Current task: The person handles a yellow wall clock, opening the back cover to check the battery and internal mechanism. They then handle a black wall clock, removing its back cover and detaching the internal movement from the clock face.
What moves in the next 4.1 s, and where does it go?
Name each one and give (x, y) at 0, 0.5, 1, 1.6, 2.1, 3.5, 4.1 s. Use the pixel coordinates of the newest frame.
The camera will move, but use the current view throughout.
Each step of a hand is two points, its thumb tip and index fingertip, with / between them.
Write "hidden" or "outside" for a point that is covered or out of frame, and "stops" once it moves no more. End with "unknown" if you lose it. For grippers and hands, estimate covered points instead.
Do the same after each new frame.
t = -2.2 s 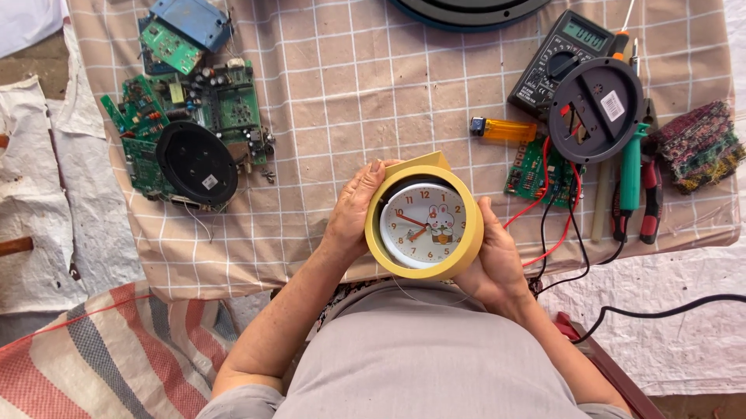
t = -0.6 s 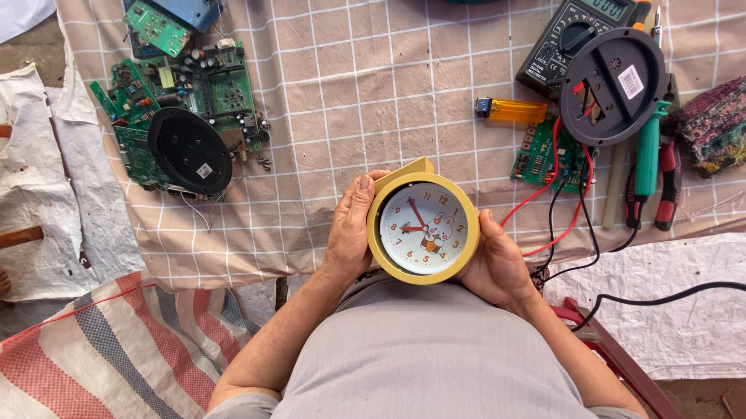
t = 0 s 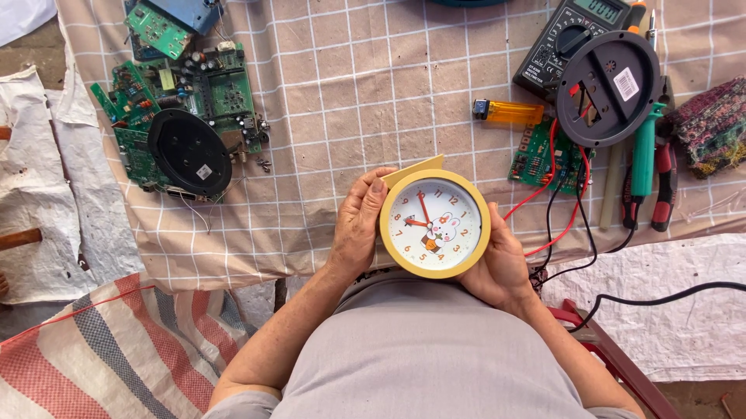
yellow round clock: (435, 222) (430, 227) (424, 242) (430, 223) (435, 200) (433, 212) (431, 220)
left hand: (375, 183)/(391, 174) (399, 191)/(393, 168) (404, 194)/(405, 170) (400, 175)/(400, 157) (401, 152)/(401, 135) (409, 165)/(408, 146) (412, 174)/(411, 151)
right hand: (498, 200)/(450, 197) (505, 201)/(449, 196) (487, 206)/(445, 209) (490, 198)/(452, 197) (492, 187)/(456, 181) (505, 187)/(453, 182) (503, 189)/(448, 188)

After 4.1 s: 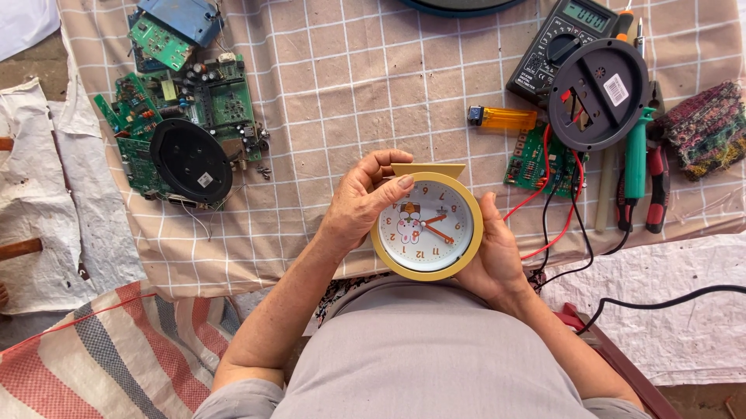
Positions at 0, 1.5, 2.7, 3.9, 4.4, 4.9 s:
yellow round clock: (427, 225) (438, 210) (439, 204) (432, 196) stops
left hand: (407, 179)/(406, 157) (402, 191)/(401, 163) (408, 202)/(398, 161) (408, 216)/(387, 160) (407, 209)/(386, 161) (402, 201)/(389, 163)
right hand: (497, 194)/(443, 194) (508, 186)/(460, 180) (515, 190)/(464, 187) (503, 184)/(458, 183) (495, 184)/(463, 181) (448, 218)/(480, 164)

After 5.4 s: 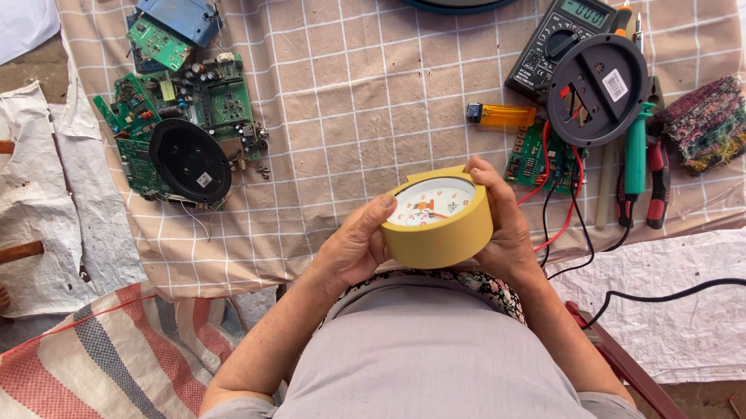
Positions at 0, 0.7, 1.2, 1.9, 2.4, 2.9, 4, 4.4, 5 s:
yellow round clock: (437, 219) (440, 207) (436, 206) (427, 187) (415, 185) (413, 182) (414, 181) (417, 180) (423, 185)
left hand: (387, 198)/(407, 194) (378, 188)/(408, 187) (405, 202)/(400, 177) (387, 171)/(390, 146) (376, 154)/(383, 136) (369, 159)/(381, 144) (368, 159)/(382, 145) (369, 160)/(382, 146) (381, 161)/(383, 150)
right hand: (443, 225)/(475, 170) (434, 221)/(466, 163) (431, 218)/(466, 164) (431, 188)/(469, 147) (428, 184)/(455, 147) (396, 201)/(402, 156) (406, 201)/(401, 155) (409, 203)/(402, 156) (455, 190)/(471, 158)

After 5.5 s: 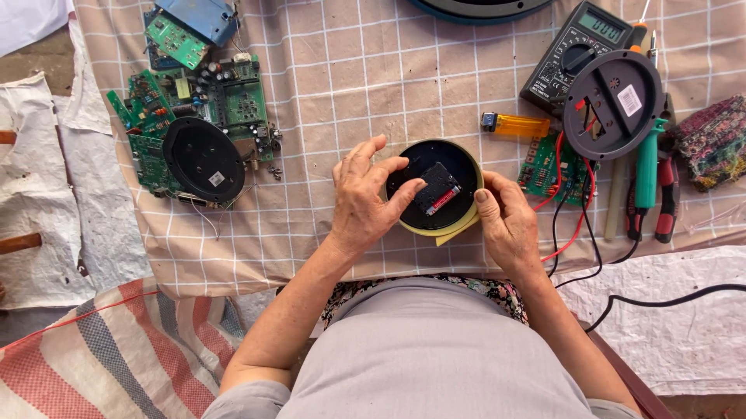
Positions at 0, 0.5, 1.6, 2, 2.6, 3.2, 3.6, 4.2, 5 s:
left hand: (422, 181)/(405, 162) (421, 171)/(411, 162) (409, 177)/(406, 167) (412, 178)/(410, 169) (396, 201)/(391, 175) (390, 201)/(389, 173) stops
right hand: (475, 191)/(478, 172) (461, 212)/(494, 168) (425, 217)/(433, 169) (425, 218)/(432, 169) (408, 206)/(406, 168) (408, 206)/(407, 169) (409, 208)/(408, 170) (412, 206)/(409, 171) (408, 211)/(408, 166)

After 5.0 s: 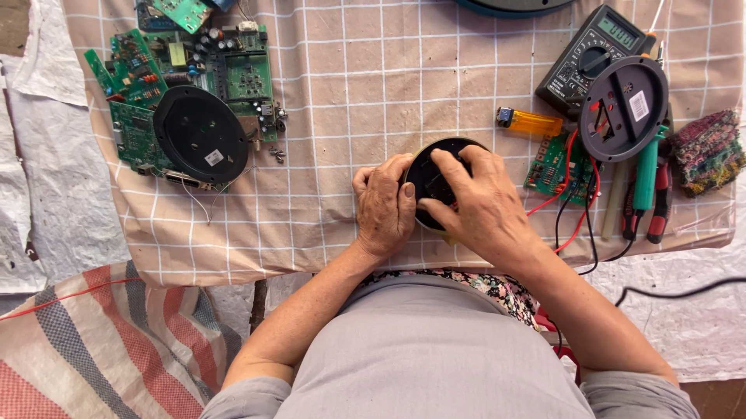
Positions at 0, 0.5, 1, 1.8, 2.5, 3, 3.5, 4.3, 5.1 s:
yellow round clock: (450, 183) (450, 191) (476, 178) (474, 178) (471, 178) (475, 180) (475, 176) (477, 172) (451, 135)
left hand: (411, 186)/(413, 155) (417, 186)/(415, 155) (458, 235)/(431, 156) (465, 236)/(436, 151) (462, 228)/(433, 152) (464, 228)/(437, 154) (465, 223)/(437, 153) (464, 221)/(437, 155) (448, 190)/(428, 143)
right hand: (428, 200)/(434, 152) (485, 202)/(502, 167) (506, 162)/(513, 143) (479, 203)/(461, 153) (473, 206)/(463, 153) (468, 202)/(480, 150) (465, 195)/(475, 145) (509, 175)/(524, 154) (484, 181)/(512, 140)

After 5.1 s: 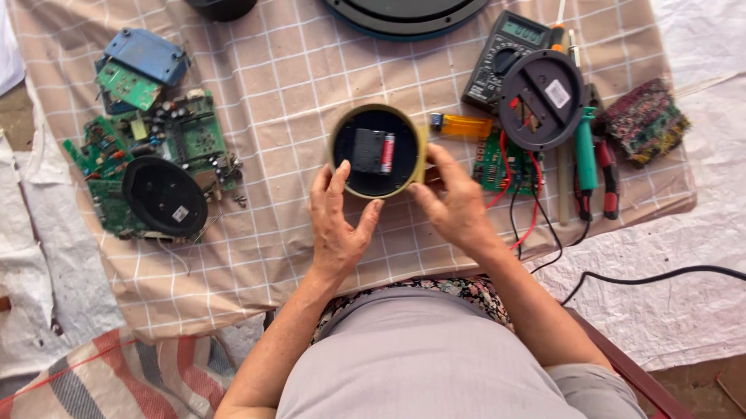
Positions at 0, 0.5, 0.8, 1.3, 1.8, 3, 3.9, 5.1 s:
dark round clock back cover with battery slot: (541, 100) (541, 100) (537, 103) (537, 101) (533, 100) (391, 147) (386, 145) (383, 150)
left hand: (380, 203)/(346, 165) (375, 201)/(347, 165) (371, 203)/(323, 162) (368, 202)/(323, 161) (366, 201)/(321, 160) (344, 200)/(325, 164) stops
right hand: (410, 189)/(425, 146) (565, 131)/(570, 123) (551, 127)/(558, 99) (554, 117)/(551, 100) (491, 143)/(517, 105) (395, 190)/(389, 187) (424, 170)/(414, 162) (419, 150)/(429, 128)

